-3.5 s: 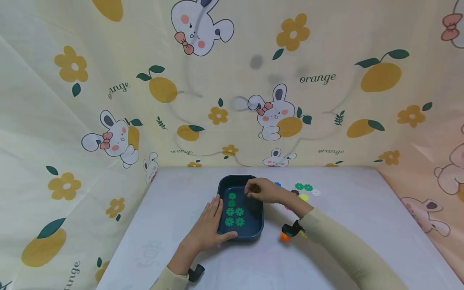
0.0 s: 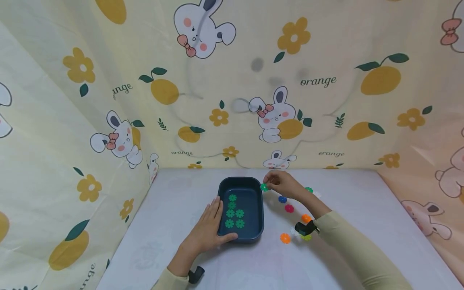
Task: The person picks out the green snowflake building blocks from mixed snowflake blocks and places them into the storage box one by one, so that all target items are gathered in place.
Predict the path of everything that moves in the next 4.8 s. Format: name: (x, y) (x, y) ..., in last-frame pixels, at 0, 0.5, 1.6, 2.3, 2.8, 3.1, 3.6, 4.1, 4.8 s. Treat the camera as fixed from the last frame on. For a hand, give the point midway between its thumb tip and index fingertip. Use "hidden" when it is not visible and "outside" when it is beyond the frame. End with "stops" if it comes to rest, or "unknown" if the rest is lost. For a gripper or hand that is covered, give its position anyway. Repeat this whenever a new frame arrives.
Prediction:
green snowflake block: (264, 187) (248, 195) (240, 205) stops
green snowflake block: (309, 190) (309, 190) (309, 190) (309, 190) (309, 190) (309, 190) (309, 190) (309, 190) (293, 185)
right hand: (270, 184) (253, 192) (244, 201) (247, 193) (276, 181) (293, 181) (310, 186) (313, 191) (296, 182)

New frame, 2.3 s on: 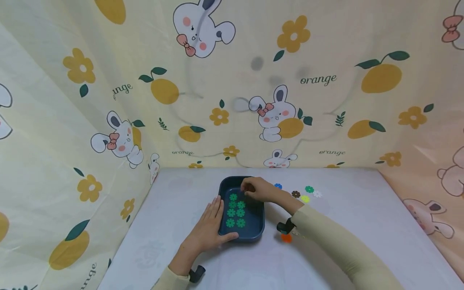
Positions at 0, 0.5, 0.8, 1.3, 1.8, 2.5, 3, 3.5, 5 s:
green snowflake block: (309, 189) (309, 189) (309, 189) (309, 189) (309, 189) (293, 184) (276, 182) (257, 184) (242, 195)
right hand: (248, 192) (277, 181) (293, 180) (311, 185) (313, 190) (297, 181) (280, 180) (262, 182) (246, 194)

